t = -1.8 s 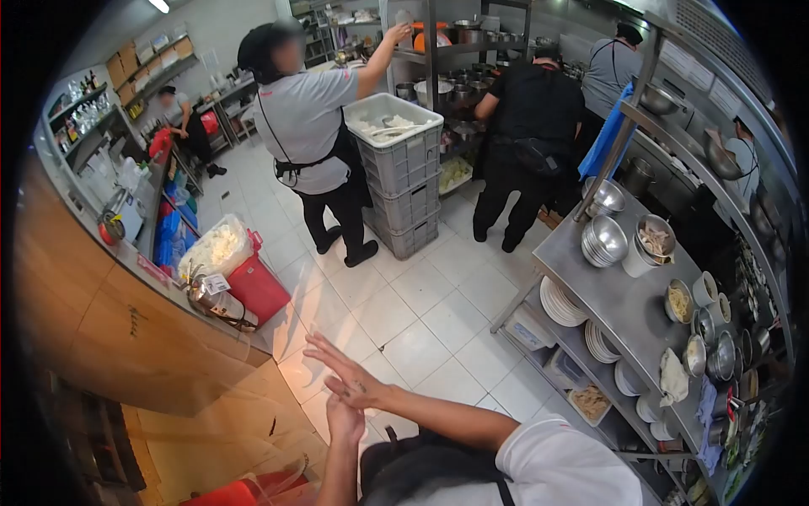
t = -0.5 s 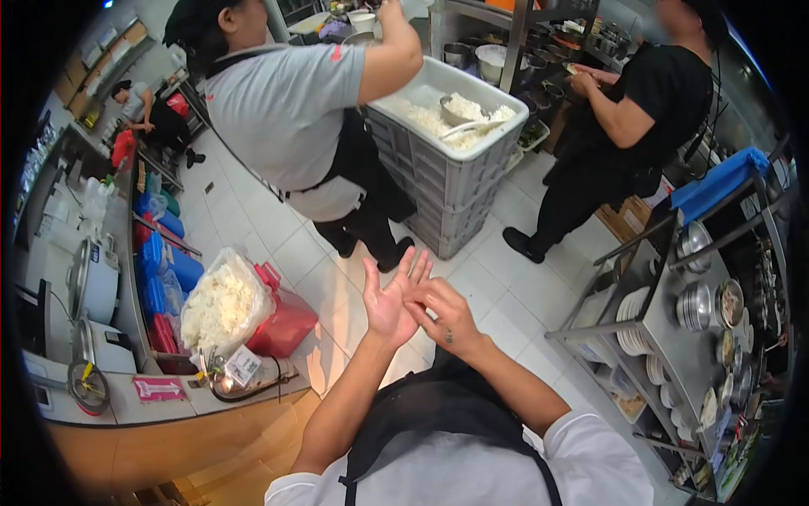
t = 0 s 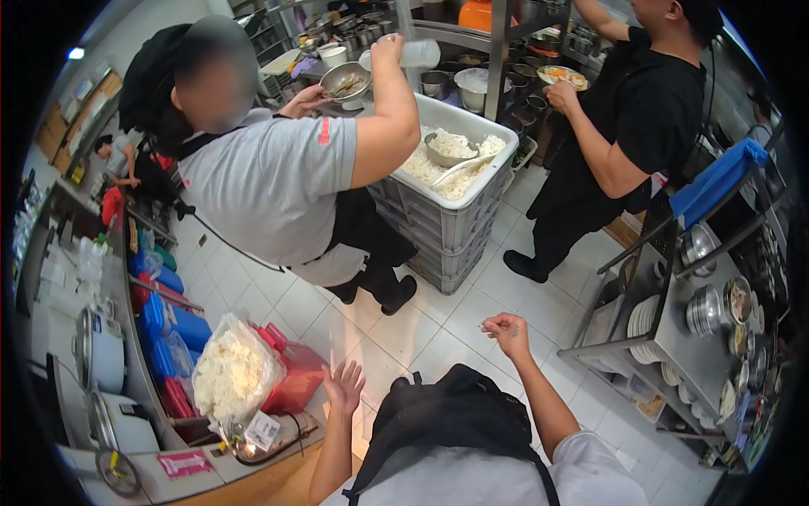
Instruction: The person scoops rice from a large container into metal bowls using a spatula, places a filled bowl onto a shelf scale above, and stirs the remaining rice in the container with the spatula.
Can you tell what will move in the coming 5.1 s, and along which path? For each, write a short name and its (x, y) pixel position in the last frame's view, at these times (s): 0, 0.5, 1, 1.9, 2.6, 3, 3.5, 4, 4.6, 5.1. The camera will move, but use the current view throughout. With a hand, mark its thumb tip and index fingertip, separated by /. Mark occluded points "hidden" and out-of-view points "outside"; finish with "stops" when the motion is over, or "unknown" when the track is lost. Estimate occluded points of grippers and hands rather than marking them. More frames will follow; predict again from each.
small metal bowl of rice: (450, 148) (450, 148) (450, 148) (450, 148) (447, 140) (414, 129) (374, 135) (365, 128) (382, 110) (378, 109)
white plastic rice spatula: (464, 166) (464, 166) (464, 166) (464, 164) (470, 152) (482, 151) (469, 155) (466, 130) (463, 150) (450, 130)
left hand: (325, 362)/(347, 358) (335, 371)/(339, 377) (356, 366)/(361, 374) (414, 139)/(414, 146) (434, 142)/(443, 140) (393, 135)/(397, 128) (355, 148)/(357, 142) (347, 142)/(347, 136) (363, 118)/(366, 115) (362, 119)/(361, 116)
right hand: (488, 320)/(488, 322) (530, 350)/(525, 352) (511, 395)/(518, 393) (449, 163)/(458, 171) (463, 159)/(470, 163) (476, 155)/(485, 158) (466, 150)/(469, 157) (471, 137)/(475, 136) (466, 145)/(476, 151) (458, 128)/(460, 129)

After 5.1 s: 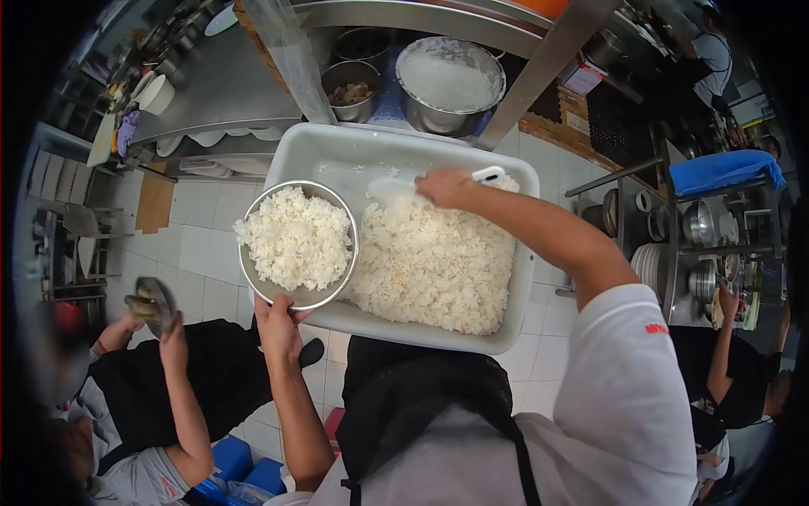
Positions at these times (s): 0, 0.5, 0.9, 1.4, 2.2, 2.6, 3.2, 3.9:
small metal bowl of rice: (298, 244) (291, 238) (348, 194) (410, 204) (425, 229) (423, 224) (401, 211) (366, 285)
white plastic rice spatula: (420, 186) (457, 250) (482, 262) (488, 197) (480, 212) (497, 268) (534, 235) (480, 288)
left hand: (290, 292)/(277, 268) (282, 285)/(268, 264) (332, 230)/(327, 206) (384, 231)/(377, 198) (399, 249)/(394, 211) (399, 251)/(393, 217) (377, 239)/(367, 204) (337, 322)/(325, 285)
right hand: (436, 183)/(435, 178) (468, 255)/(476, 249) (489, 268)/(503, 271) (506, 219)/(500, 208) (501, 224)/(478, 187) (524, 279)/(510, 249) (533, 238)/(534, 235) (482, 286)/(495, 296)

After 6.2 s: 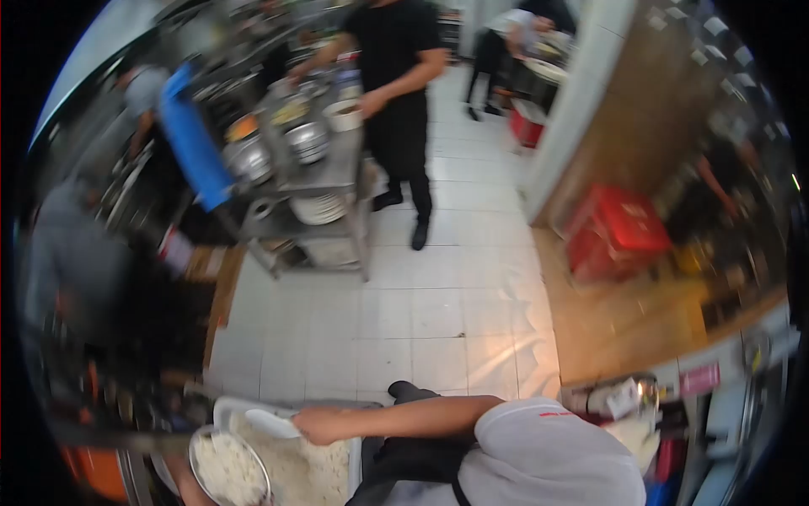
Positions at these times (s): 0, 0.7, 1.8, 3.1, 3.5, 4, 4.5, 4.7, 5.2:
small metal bowl of rice: (230, 468) (191, 464) hidden hidden hidden hidden hidden hidden (47, 329)
white plastic rice spatula: (284, 428) (302, 472) stops
left hand: (250, 503)/(248, 491) (214, 500)/(194, 485) (217, 498)/(215, 489) (131, 469)/(131, 475) (128, 460)/(128, 464) outside outside outside outside
right hand: (314, 433)/(312, 435) (183, 419)/(200, 425) unknown

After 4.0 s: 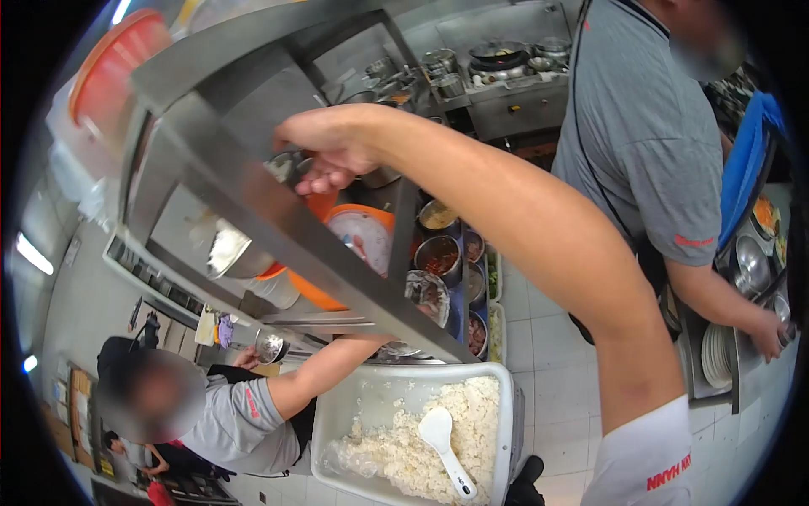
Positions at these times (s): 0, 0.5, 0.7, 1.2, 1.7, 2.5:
small metal bowl of rice: (253, 221) (242, 240) (247, 202) (452, 128) (477, 427) (362, 413)
left hand: (374, 504)/(373, 489) outside outside (357, 503)/(365, 494) (367, 497)/(377, 489) (344, 487)/(351, 478)
right hand: (283, 146)/(294, 168) (277, 188)/(285, 198) (283, 148)/(283, 160) (501, 106)/(490, 113) (506, 445)/(515, 440) (380, 433)/(385, 426)

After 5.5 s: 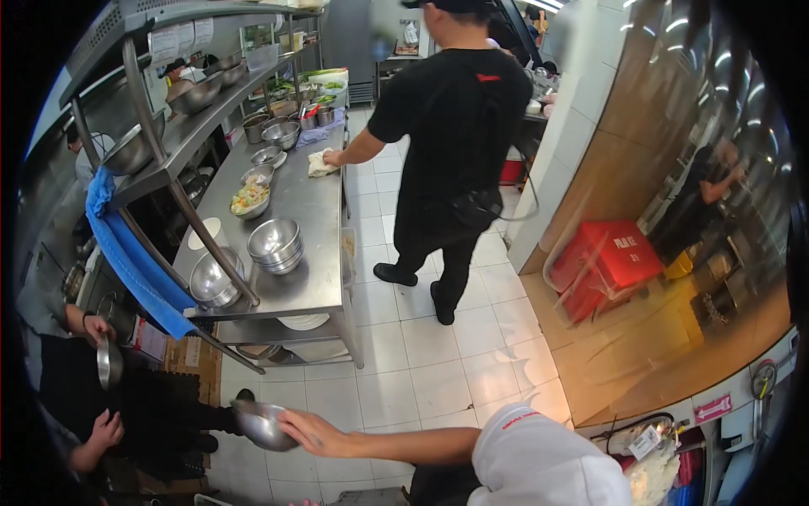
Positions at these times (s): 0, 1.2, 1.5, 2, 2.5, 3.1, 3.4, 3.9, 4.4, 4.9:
right hand: (297, 437)/(296, 432) outside outside outside outside outside outside outside outside outside

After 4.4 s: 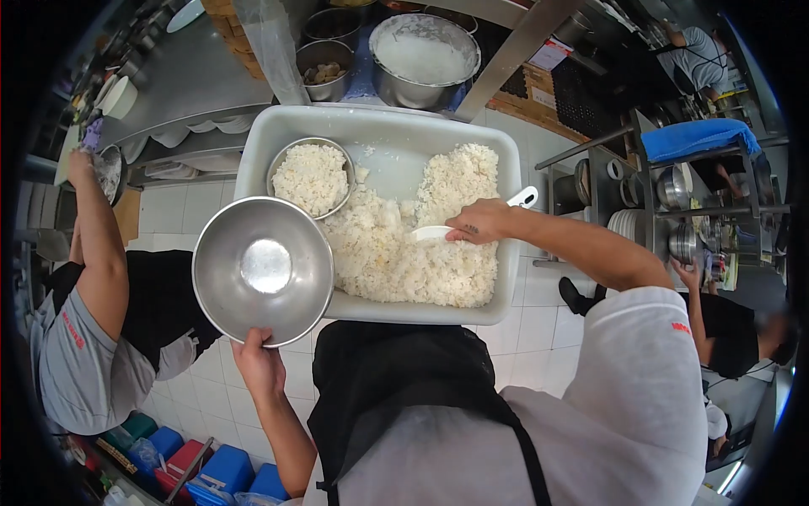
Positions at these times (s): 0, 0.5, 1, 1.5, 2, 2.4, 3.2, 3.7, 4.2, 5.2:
white plastic rice spatula: (455, 229) (475, 236) (498, 223) (521, 157) (433, 186) (449, 231) (473, 231) (481, 187) (476, 201) (420, 244)
wide steel mixing bowl: (263, 271) (335, 188) (395, 174) (417, 177) (325, 172) (301, 200) (361, 156) (417, 188) (416, 178) (285, 208)
left hand: (266, 325)/(250, 302) (321, 231)/(297, 198) (371, 201)/(359, 163) (388, 200)/(378, 165) (301, 220)/(290, 189) (282, 248)/(270, 217) (341, 191)/(329, 156) (389, 210)/(382, 174) (394, 208)/(382, 168) (276, 256)/(259, 228)
right hand: (453, 236)/(463, 231) (470, 241)/(461, 247) (519, 228)/(495, 222) (531, 182)/(530, 161) (427, 181)/(430, 175) (447, 240)/(450, 235) (480, 239)/(476, 244) (491, 210)/(487, 181) (490, 219)/(485, 189) (418, 249)/(425, 243)

